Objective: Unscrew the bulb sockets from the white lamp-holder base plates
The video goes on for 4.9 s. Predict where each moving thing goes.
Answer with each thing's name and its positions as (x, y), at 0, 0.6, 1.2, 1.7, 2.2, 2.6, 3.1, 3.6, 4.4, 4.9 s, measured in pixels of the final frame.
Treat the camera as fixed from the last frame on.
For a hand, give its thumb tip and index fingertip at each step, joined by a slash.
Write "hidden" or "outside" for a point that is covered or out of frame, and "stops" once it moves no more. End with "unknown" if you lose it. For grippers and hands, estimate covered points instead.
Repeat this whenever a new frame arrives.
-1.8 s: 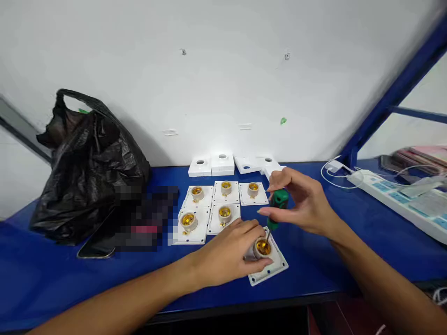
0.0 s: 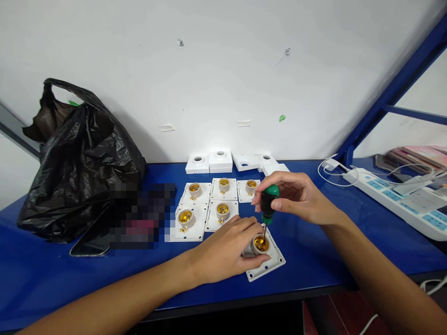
green and black screwdriver: (268, 208) (268, 209) (270, 214) (278, 217) (266, 207) (257, 207) (271, 201) (269, 205) (274, 211) (278, 216)
right hand: (269, 208)/(257, 192) (270, 210)/(258, 193) (280, 215)/(262, 205) (293, 229)/(274, 205) (266, 207)/(258, 191) (248, 196)/(238, 181) (265, 192)/(267, 178) (262, 202)/(263, 183) (273, 208)/(262, 188) (283, 222)/(264, 199)

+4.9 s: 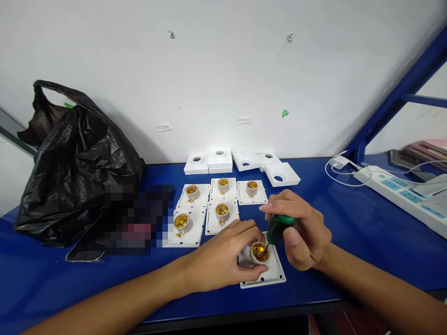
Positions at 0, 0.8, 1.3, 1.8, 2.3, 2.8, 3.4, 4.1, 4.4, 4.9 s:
green and black screwdriver: (277, 230) (272, 222) (269, 222) (270, 222) (271, 221) (270, 225) (266, 228) (267, 222) (266, 225) (265, 225)
left hand: (264, 270)/(263, 253) (271, 270)/(265, 249) (280, 276)/(265, 249) (276, 276)/(265, 248) (278, 280)/(264, 247) (275, 276)/(265, 246) (278, 279)/(268, 244) (273, 276)/(265, 245) (274, 275)/(265, 247) (273, 279)/(268, 244)
right hand: (283, 236)/(260, 210) (272, 220)/(267, 201) (278, 213)/(258, 196) (269, 213)/(253, 196) (258, 223)/(253, 203) (265, 217)/(257, 198) (266, 222)/(253, 204) (268, 219)/(261, 199) (266, 222)/(257, 203) (272, 222)/(255, 204)

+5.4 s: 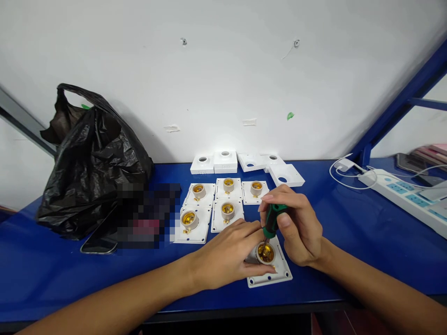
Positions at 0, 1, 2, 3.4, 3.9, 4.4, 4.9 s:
green and black screwdriver: (272, 222) (262, 218) (260, 224) (269, 221) (269, 217) (263, 212) (284, 181)
left hand: (276, 276)/(274, 243) (278, 277)/(268, 246) (274, 274)/(268, 248) (277, 273)/(274, 241) (277, 274)/(269, 245) (277, 273)/(265, 248) (267, 255)/(272, 236)
right hand: (277, 221)/(263, 202) (268, 216)/(260, 197) (277, 227)/(262, 208) (280, 219)/(269, 209) (280, 218)/(262, 197) (277, 210)/(258, 192) (285, 157)/(276, 152)

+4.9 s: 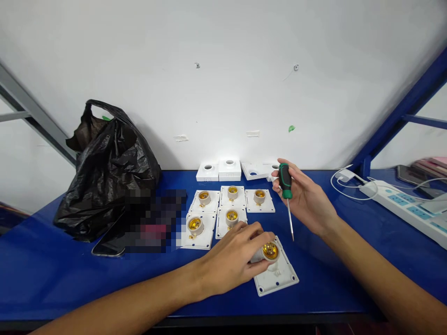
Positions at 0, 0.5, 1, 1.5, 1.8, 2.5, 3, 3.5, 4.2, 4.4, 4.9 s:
green and black screwdriver: (286, 189) (305, 172) (306, 171) (311, 169) (292, 182) (276, 194) (282, 187) (277, 191) (286, 195) (276, 209) (263, 214)
ceramic and brass bulb socket: (270, 251) (280, 234) (289, 220) (295, 215) (295, 215) (295, 215) (295, 215) (295, 215) (295, 215) hidden hidden
white square base plate: (274, 267) (274, 267) (274, 267) (274, 267) (274, 267) (275, 250) (280, 235) (277, 235) (268, 227) stops
white base plate with brass socket: (232, 220) (232, 220) (232, 220) hidden hidden hidden (232, 219) (239, 242) (245, 248) (248, 252) (248, 252)
left hand: (271, 262)/(275, 242) (271, 213)/(286, 218) (284, 225)/(293, 218) (274, 207)/(272, 206) (266, 222)/(256, 222) (266, 232)/(256, 221) (242, 224)/(230, 213) (248, 250)/(236, 236) (253, 257)/(239, 242) (257, 264)/(244, 246) (258, 260)/(250, 244)
right hand: (287, 167)/(279, 161) (309, 153)/(309, 149) (312, 152)/(310, 151) (320, 152)/(319, 147) (294, 167)/(291, 159) (268, 184)/(270, 176) (274, 179)/(278, 171) (269, 181)/(276, 174) (292, 176)/(302, 171) (281, 202)/(296, 190) (259, 214)/(273, 198)

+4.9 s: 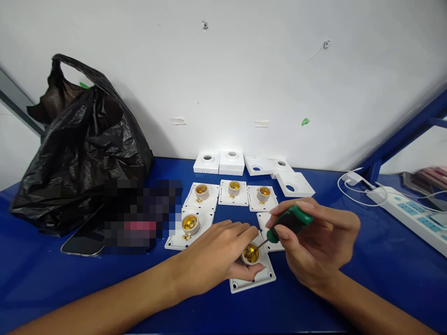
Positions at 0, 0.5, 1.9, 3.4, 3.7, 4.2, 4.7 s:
green and black screwdriver: (285, 226) (283, 225) (269, 229) (268, 223) (269, 223) (276, 227) (269, 221)
right hand: (275, 224)/(304, 209) (270, 214)/(298, 207) (269, 237)/(285, 211) (274, 231)/(274, 195) (277, 232)/(280, 202) (273, 232)/(287, 203) (270, 231)/(284, 195)

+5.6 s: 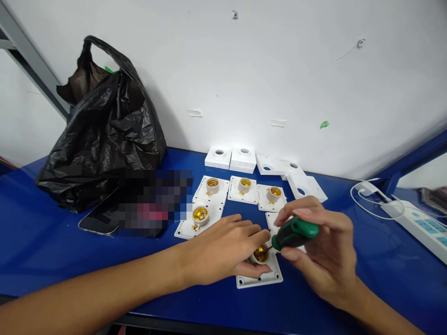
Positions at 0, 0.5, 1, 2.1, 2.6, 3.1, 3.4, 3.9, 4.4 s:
green and black screwdriver: (288, 235) (289, 216) (293, 226) (287, 229) (282, 233) (283, 225) (277, 228) (284, 223) (279, 225)
left hand: (270, 276)/(256, 255) (267, 276)/(261, 246) (266, 276)/(263, 248) (267, 276)/(262, 249) (264, 276)/(260, 256) (267, 275)/(262, 250) (260, 270)/(256, 257) (266, 278)/(257, 251) (260, 270)/(258, 257)
right hand: (282, 253)/(303, 218) (292, 225)/(298, 190) (292, 237)/(315, 204) (284, 241)/(305, 211) (283, 260)/(290, 215) (284, 237)/(295, 206) (259, 233)/(288, 212) (268, 226)/(301, 199) (265, 237)/(287, 199)

